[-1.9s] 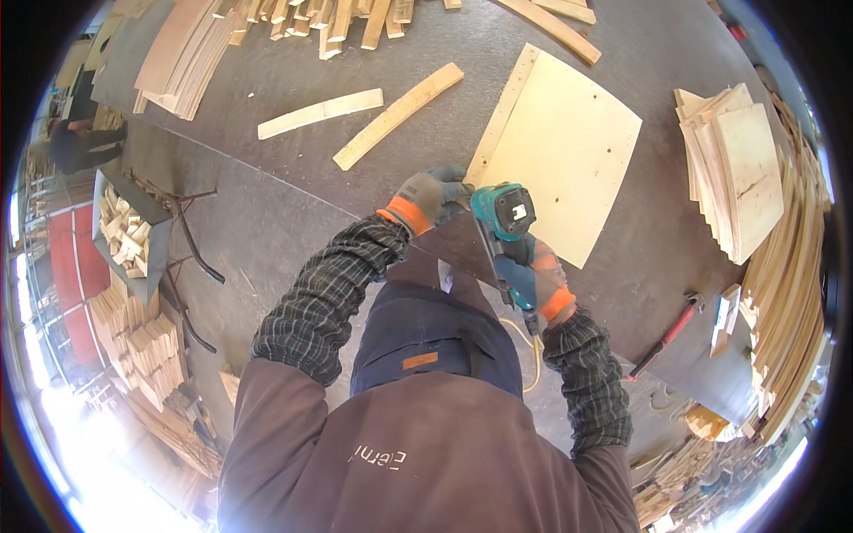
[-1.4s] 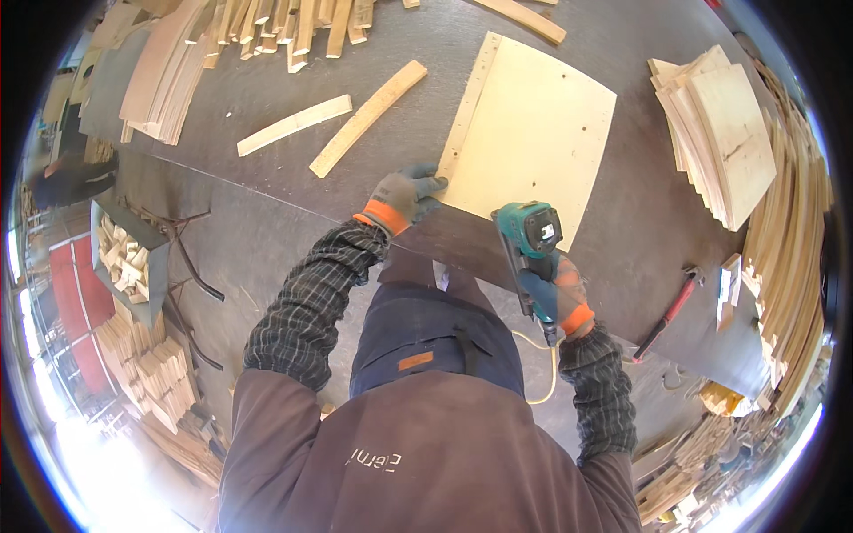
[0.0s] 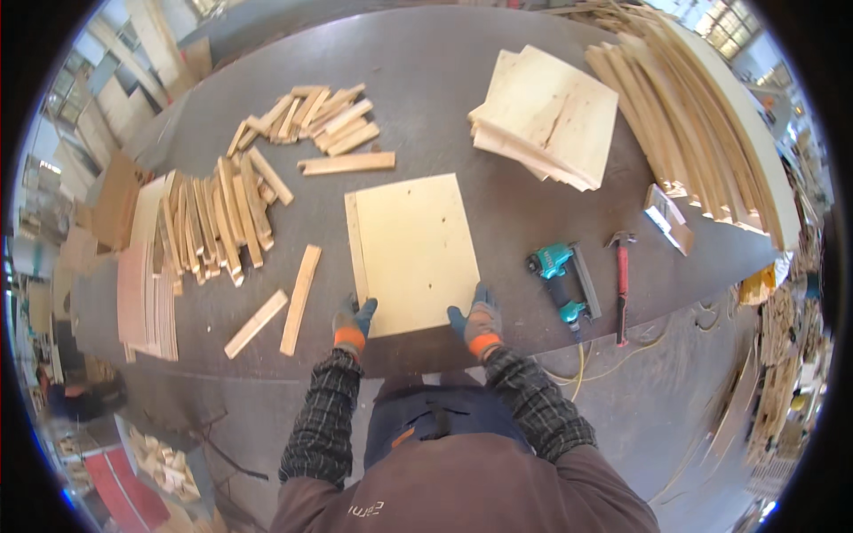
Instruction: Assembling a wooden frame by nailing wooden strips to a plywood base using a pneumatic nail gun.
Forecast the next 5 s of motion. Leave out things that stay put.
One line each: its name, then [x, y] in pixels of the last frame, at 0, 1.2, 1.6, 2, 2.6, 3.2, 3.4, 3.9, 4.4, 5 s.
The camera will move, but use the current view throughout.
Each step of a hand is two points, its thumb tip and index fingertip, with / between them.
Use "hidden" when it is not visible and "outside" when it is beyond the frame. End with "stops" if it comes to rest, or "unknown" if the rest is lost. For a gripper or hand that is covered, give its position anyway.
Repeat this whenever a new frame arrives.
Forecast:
plywood panel with edge strip: [413, 253] [545, 113] stops
plain plywood panel: [133, 290] [133, 290] [133, 290] [133, 290] [134, 299] [124, 308] [104, 306] [240, 277] [389, 305] [403, 314]
left hand: [374, 301]/[357, 296] outside [161, 410]/[163, 401] [164, 328]/[148, 335] [161, 325]/[158, 320] [127, 335]/[126, 332] [96, 340]/[99, 340] [223, 323]/[234, 320] [204, 259]/[211, 260] [198, 248]/[203, 250]
right hand: [464, 304]/[485, 294] [576, 166]/[586, 142] [466, 279]/[468, 251] [399, 367]/[420, 348] [412, 308]/[423, 303] [461, 369]/[464, 364] [440, 370]/[443, 358] [325, 333]/[336, 321] [455, 361]/[458, 357] [469, 369]/[470, 365]

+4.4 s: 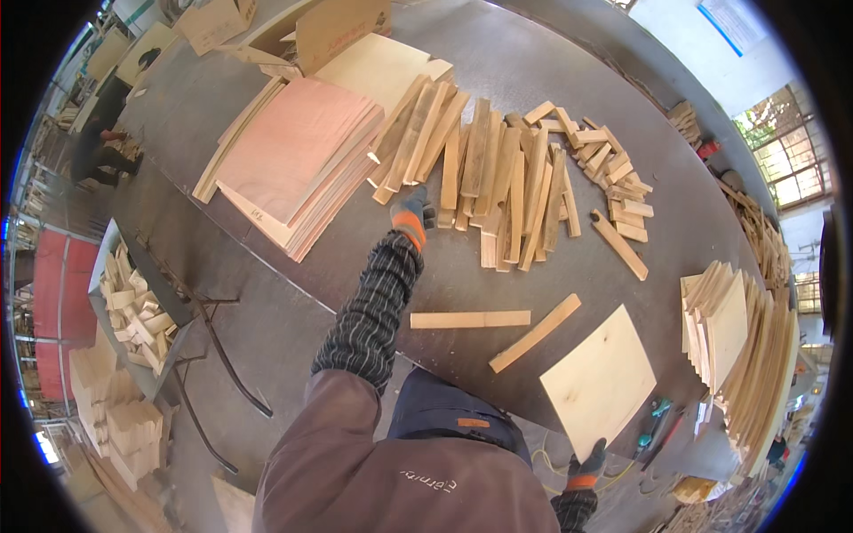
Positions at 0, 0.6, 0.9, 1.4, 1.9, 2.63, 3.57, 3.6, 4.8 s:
plain plywood panel: [598, 381] [597, 391] [596, 380] [622, 372] [632, 359] [612, 347] [607, 342] [608, 343] [613, 348]
wooden strip: [441, 136] [439, 133] [474, 152] [543, 276] [568, 380] [555, 371] hidden hidden hidden
left hand: [425, 187]/[429, 195] [419, 166]/[422, 172] [429, 200]/[431, 208] [472, 293]/[473, 297] [544, 368]/[538, 375] [547, 373]/[538, 373] [545, 377]/[549, 363] [544, 376]/[547, 364] [552, 381]/[556, 375]
right hand: [607, 438]/[599, 433] [606, 446]/[598, 441] [608, 437]/[599, 432] [631, 430]/[620, 424] [646, 404]/[635, 404] [624, 387]/[618, 388] [601, 410]/[604, 404] [601, 408]/[602, 404] [597, 415]/[600, 405]

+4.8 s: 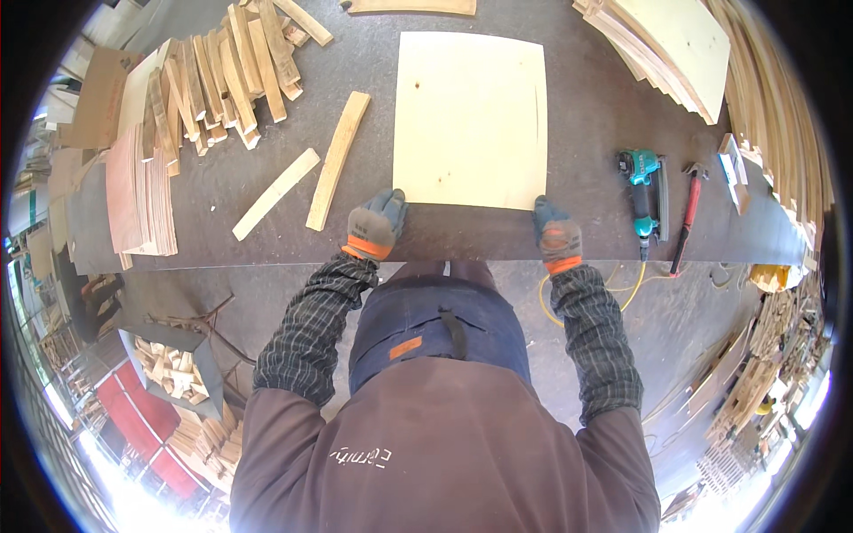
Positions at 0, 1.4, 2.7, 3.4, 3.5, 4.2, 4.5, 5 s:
teal pneumatic nail gun: [642, 185] [642, 185] [581, 232] [579, 237] [584, 237] [471, 210] [435, 209] [444, 216]
left hand: [406, 206]/[403, 196] [498, 211]/[508, 187] [498, 210]/[510, 186] [499, 210]/[509, 185] [499, 209]/[508, 185] [407, 204]/[406, 179] stops
right hand: [541, 219]/[540, 204] [540, 219]/[540, 205] [574, 252]/[568, 239] [570, 255]/[564, 243] [576, 259]/[570, 243] [477, 233]/[475, 223] [447, 231]/[447, 226] [456, 236]/[459, 229]

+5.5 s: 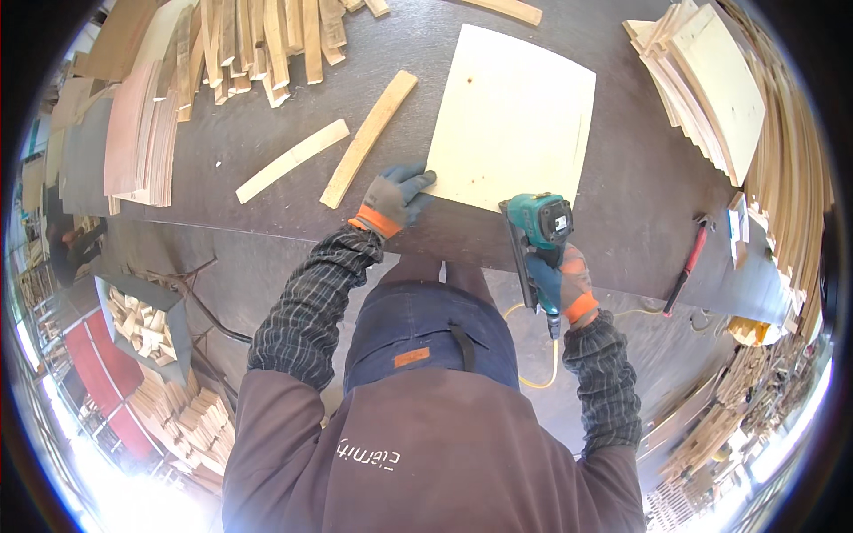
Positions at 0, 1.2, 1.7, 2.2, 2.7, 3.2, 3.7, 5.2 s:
teal pneumatic nail gun: [537, 237] [599, 265] [650, 221] [644, 206] [655, 215] [635, 200] stops
wooden strip: [312, 39] [312, 39] [312, 39] [312, 39] [357, 42] [436, 91] [472, 107] [470, 118]
left hand: [429, 196]/[433, 175] [426, 195]/[430, 172] [349, 193]/[340, 170] [342, 90]/[318, 78] [377, 115]/[375, 115] [433, 166]/[425, 153] [468, 176]/[484, 168] [472, 178]/[487, 181]
right hand: [535, 256]/[533, 251] [581, 273]/[577, 261] [644, 231]/[645, 230] [646, 221]/[649, 227] [651, 230]/[650, 233] [513, 229]/[542, 181] [498, 220]/[510, 174] [501, 225]/[511, 180]

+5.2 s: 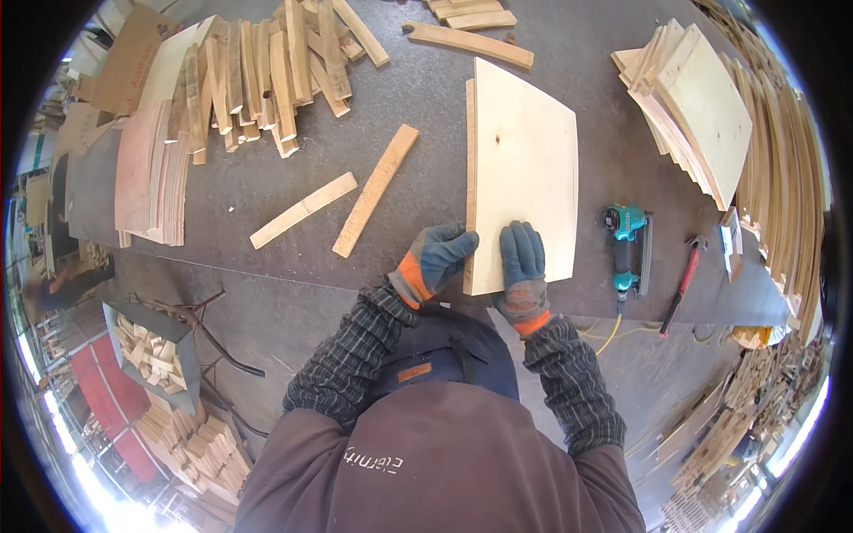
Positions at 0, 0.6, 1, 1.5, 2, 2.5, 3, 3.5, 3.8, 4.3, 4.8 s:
teal pneumatic nail gun: [626, 240] [626, 240] [627, 228] [539, 263] [487, 263] [512, 250] [530, 210] [446, 108] [426, 105] [454, 101] [474, 124]
plain plywood panel: [524, 176] [515, 178] [514, 173] [515, 178] [515, 177] [513, 182] [514, 184] [517, 194] [518, 202] [509, 202] [519, 188]
wooden strip: [471, 180] [459, 182] [455, 181] [455, 189] [456, 189] [451, 192] [448, 165] [449, 161] [450, 158] [451, 154] [446, 172]
left hand: [474, 233]/[488, 232] [475, 222]/[466, 230] [471, 215]/[466, 224] [471, 222]/[471, 230] [473, 224]/[473, 231] [468, 230]/[464, 243] [470, 199]/[450, 192] [475, 177]/[456, 164] stops
right hand: [501, 270]/[509, 231] [501, 282]/[525, 228] [620, 252]/[628, 251] [552, 309]/[552, 316] [510, 298]/[497, 294] [532, 282]/[518, 273] [539, 241]/[532, 233] [472, 141]/[480, 141] [452, 125]/[469, 123] [477, 129]/[485, 128] [489, 147]/[489, 148]

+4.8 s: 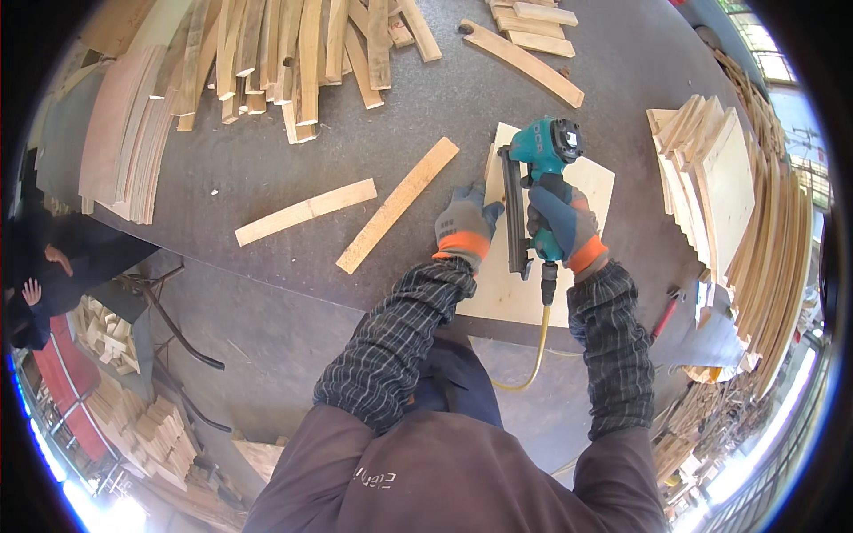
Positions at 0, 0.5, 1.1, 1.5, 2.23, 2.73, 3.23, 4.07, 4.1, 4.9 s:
teal pneumatic nail gun: [541, 169] [531, 221] [513, 297] [508, 312] [629, 271] stops
plain plywood panel: [537, 224] [534, 218] [532, 221] [529, 220] [537, 226] [537, 226] [537, 226] [509, 225] [509, 226] [499, 229]
wooden strip: [479, 200] [472, 223] [470, 222] hidden hidden hidden hidden hidden hidden hidden
wooden strip: [418, 28] [418, 28] [418, 28] [418, 28] [411, 1] [446, 13] [581, 200] [607, 280] [608, 283] [605, 259]
left hand: [498, 205]/[481, 186] [471, 310]/[453, 266] [459, 315]/[450, 288] [458, 315]/[449, 290] [459, 66]/[427, 45] [458, 64]/[455, 64] [526, 273]/[531, 260] [521, 324]/[526, 323] stops
right hand: [537, 189]/[532, 188] [526, 248]/[518, 242] [504, 323]/[499, 306] [501, 340]/[496, 326] [621, 296]/[623, 296] [607, 301]/[609, 302] [585, 274]/[591, 253] [572, 306]/[559, 293] [572, 309]/[558, 294] [545, 302]/[538, 282]

